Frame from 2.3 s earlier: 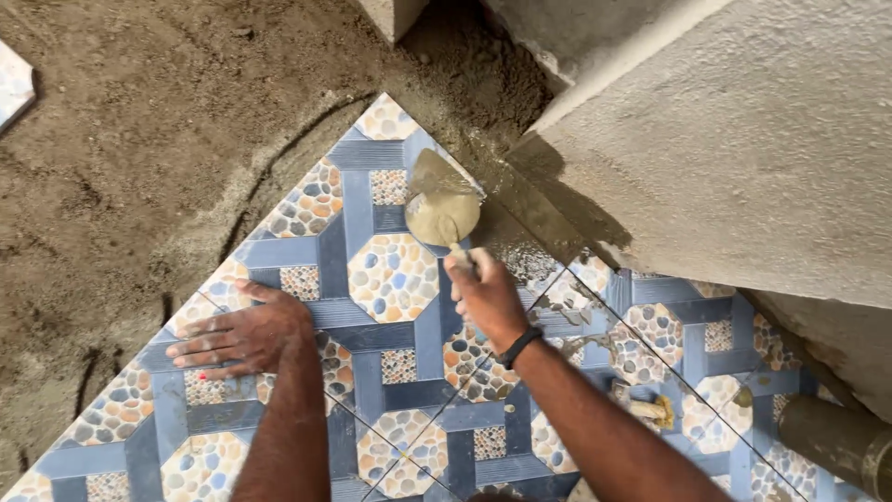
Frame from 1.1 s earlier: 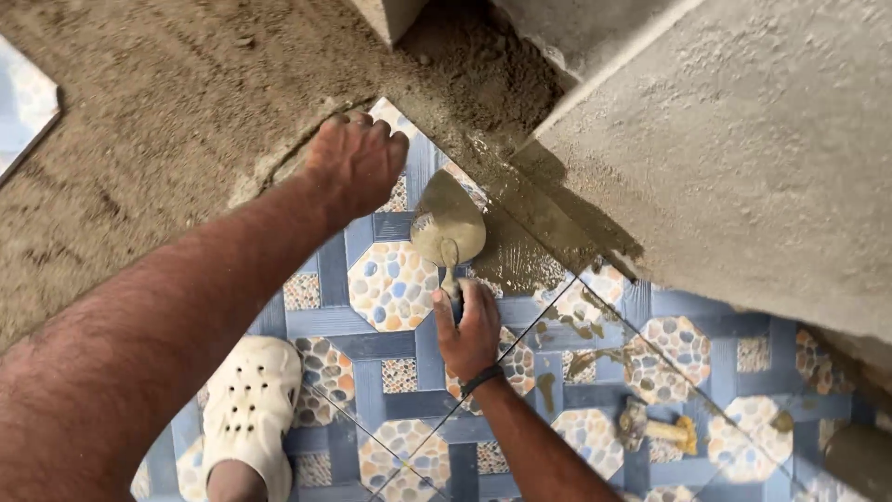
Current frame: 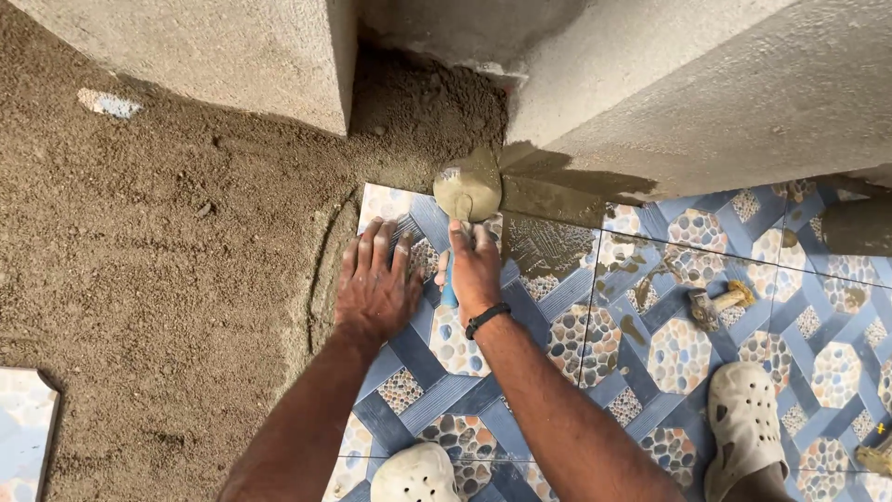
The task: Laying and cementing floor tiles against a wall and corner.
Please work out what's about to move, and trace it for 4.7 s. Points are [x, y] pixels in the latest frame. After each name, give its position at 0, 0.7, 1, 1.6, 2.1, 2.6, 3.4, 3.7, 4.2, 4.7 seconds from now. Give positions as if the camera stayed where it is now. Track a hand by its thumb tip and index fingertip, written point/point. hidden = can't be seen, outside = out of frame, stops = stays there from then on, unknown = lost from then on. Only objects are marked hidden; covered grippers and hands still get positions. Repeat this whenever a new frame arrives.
blue-handled trowel: [466, 199] [440, 137] [452, 139] [453, 116] [479, 202] [474, 134] [459, 134] [472, 139] [470, 134] [465, 152]
handful of sand-cement mortar: hidden [435, 104] [439, 100] [420, 94] [407, 120] [370, 168] [375, 173] [390, 149] [391, 129] [306, 209]
left hand: [422, 270]/[404, 231] [426, 266]/[409, 228] [406, 162]/[390, 149] [385, 58]/[413, 41] [376, 82]/[401, 62] [330, 121]/[363, 102] [338, 139]/[366, 122] [350, 119]/[371, 96] [347, 104]/[370, 77] [252, 185]/[274, 153]
right hand: [454, 221]/[454, 234] [426, 147]/[427, 161] [449, 161]/[447, 173] [428, 194]/[453, 166] [474, 244]/[462, 239] [471, 152]/[454, 158] [463, 146]/[453, 159] [482, 188]/[473, 187] [458, 235]/[469, 187] [486, 214]/[490, 188]

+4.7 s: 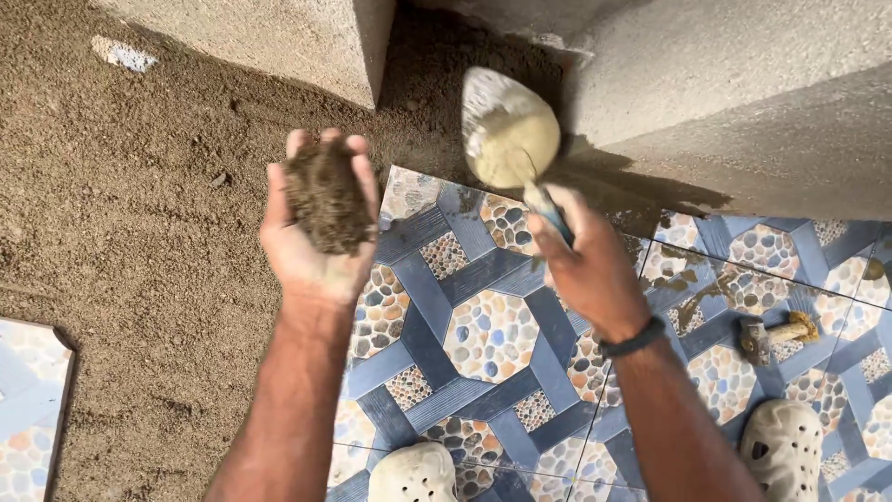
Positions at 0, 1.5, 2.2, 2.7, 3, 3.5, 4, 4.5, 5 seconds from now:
blue-handled trowel: [514, 145] [483, 163] [506, 147] [493, 121] [450, 114] [505, 171] [490, 137] [442, 132] [491, 193]
handful of sand-cement mortar: [328, 195] [304, 174] [303, 170] [306, 178] [306, 171] [396, 180] [404, 161] [310, 179] [314, 174]
left hand: [269, 163]/[296, 129] [241, 143]/[267, 104] [243, 138]/[270, 99] [248, 144]/[272, 109] [246, 138]/[275, 102] [359, 151]/[396, 137] [379, 121]/[400, 104] [278, 144]/[303, 124] [283, 141]/[307, 125]
right hand: [529, 221]/[537, 188] [528, 200]/[511, 190] [519, 190]/[504, 190] [491, 170]/[488, 164] [464, 153]/[452, 155] [531, 224]/[516, 221] [519, 192]/[508, 181] [473, 178]/[478, 172] [537, 238]/[526, 225]

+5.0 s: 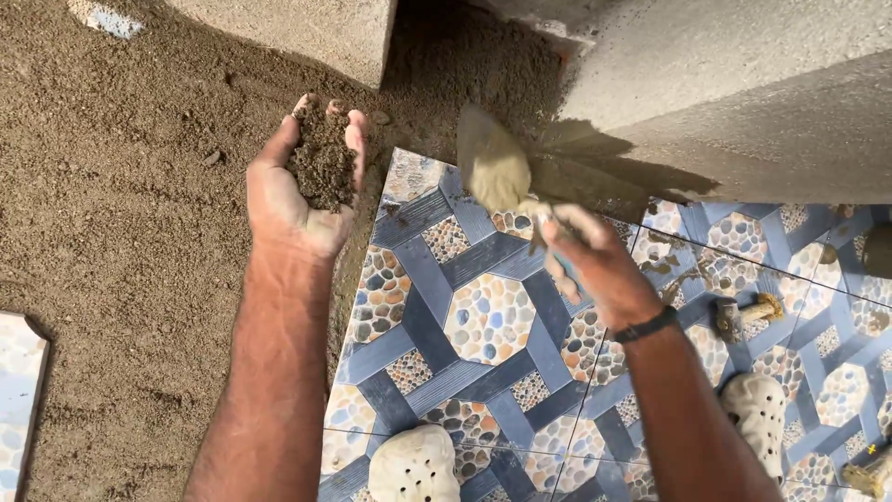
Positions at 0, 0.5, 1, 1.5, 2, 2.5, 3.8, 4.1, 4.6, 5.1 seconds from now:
blue-handled trowel: [499, 177] [469, 235] [492, 146] [525, 111] [517, 172] [498, 188] [553, 248] [562, 246] [552, 240] [511, 191]
handful of sand-cement mortar: [322, 158] [332, 157] [344, 152] [342, 157] [344, 155] [346, 158] [443, 114] [460, 67] [458, 106] [390, 133]
left hand: [292, 122]/[315, 107] [300, 121]/[328, 104] [315, 114]/[344, 97] [310, 118]/[338, 103] [317, 117]/[342, 102] [317, 119]/[344, 103] [427, 83]/[435, 70] [448, 39]/[452, 35] [453, 80]/[454, 76] [379, 101]/[395, 92]
right hand: [547, 220]/[531, 210] [535, 264]/[521, 256] [494, 214]/[504, 197] [506, 150]/[509, 157] [482, 203]/[492, 207] [471, 233]/[482, 228] [540, 318]/[543, 300] [548, 318]/[551, 297] [543, 312]/[542, 293] [529, 250]/[516, 237]

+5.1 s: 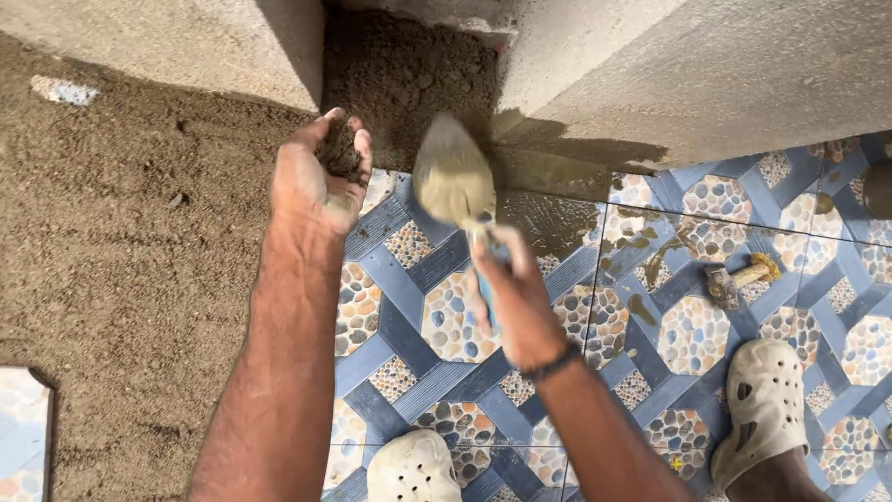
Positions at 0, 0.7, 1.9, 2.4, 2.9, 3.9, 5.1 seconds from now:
blue-handled trowel: [457, 188] [462, 127] [383, 118] [451, 127] [408, 106] [461, 108] [379, 237]
handful of sand-cement mortar: [339, 149] [286, 177] [271, 187] [277, 186] [277, 187] [290, 190] [306, 203]
left hand: [321, 122]/[337, 111] [259, 160]/[276, 137] [244, 173]/[262, 151] [251, 171]/[268, 148] [253, 170]/[270, 148] [265, 173]/[282, 152] [285, 165]/[317, 164]
right hand: [479, 242]/[473, 232] [458, 171]/[470, 170] [395, 169]/[423, 163] [451, 189]/[466, 197] [421, 168]/[435, 175] [450, 151]/[456, 161] [445, 267]/[444, 237]

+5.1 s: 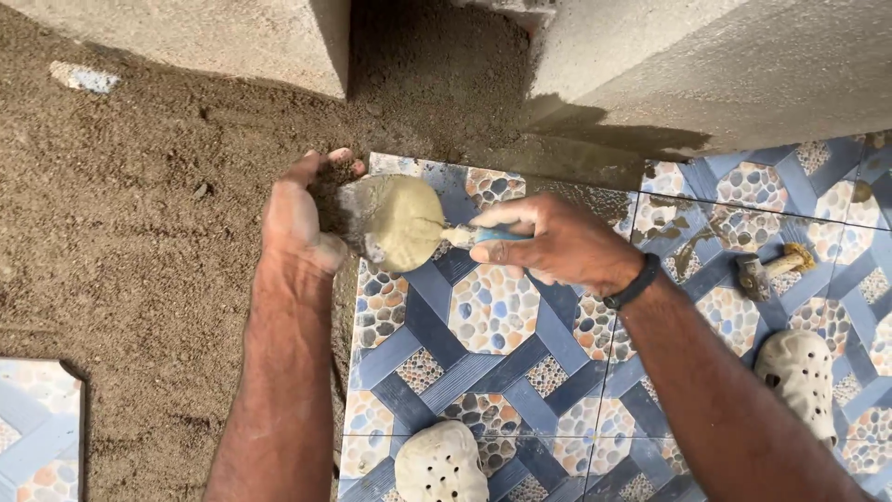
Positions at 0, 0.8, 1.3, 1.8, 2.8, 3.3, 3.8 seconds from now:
blue-handled trowel: [408, 226] [490, 129] [487, 76] [502, 73] [411, 65] [410, 80] [451, 89]
handful of sand-cement mortar: [332, 192] [329, 188] [297, 197] [286, 206] stops
left hand: [310, 153]/[342, 151] [305, 166]/[332, 154] [272, 181]/[291, 163] [258, 191]/[276, 175] [258, 184]/[280, 168] [263, 188]/[283, 172] [262, 191]/[286, 176]
right hand: [479, 256]/[474, 225] [497, 184]/[496, 191] [451, 102]/[450, 116] [474, 98]/[459, 114] [420, 116]/[437, 120] [425, 154]/[443, 148] [469, 147]/[482, 142]

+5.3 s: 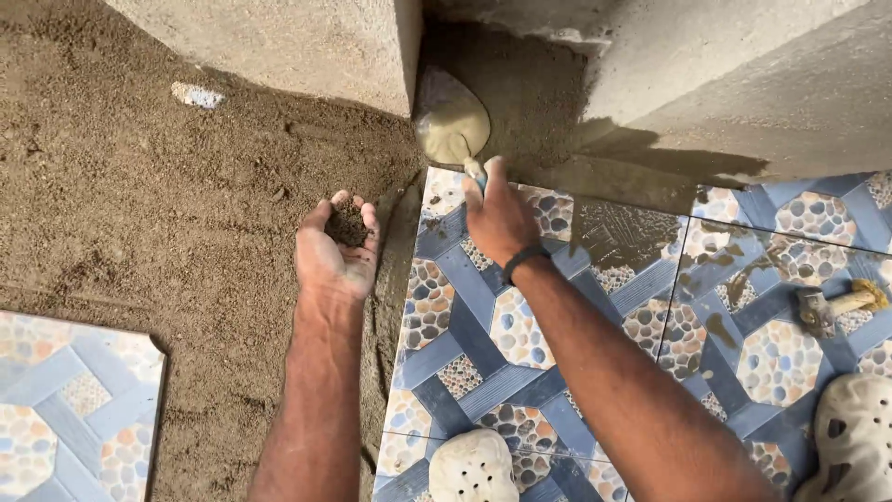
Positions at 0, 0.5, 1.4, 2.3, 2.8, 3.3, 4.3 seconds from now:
blue-handled trowel: [454, 130] [491, 148] [479, 216] [375, 160] [381, 176] [282, 150] [306, 151]
handful of sand-cement mortar: [346, 224] [323, 219] [337, 170] [284, 222] hidden hidden hidden
left hand: [321, 206]/[341, 194] [296, 203]/[315, 189] [318, 139]/[333, 139] [251, 206]/[266, 194] [215, 161]/[257, 157] [196, 223]/[201, 219] [219, 223]/[226, 220]
right hand: [472, 175]/[489, 171] [508, 210]/[516, 211] [508, 272]/[513, 269] [411, 212]/[429, 170] [412, 222]/[430, 209] [325, 195]/[341, 190] [355, 200]/[353, 165]

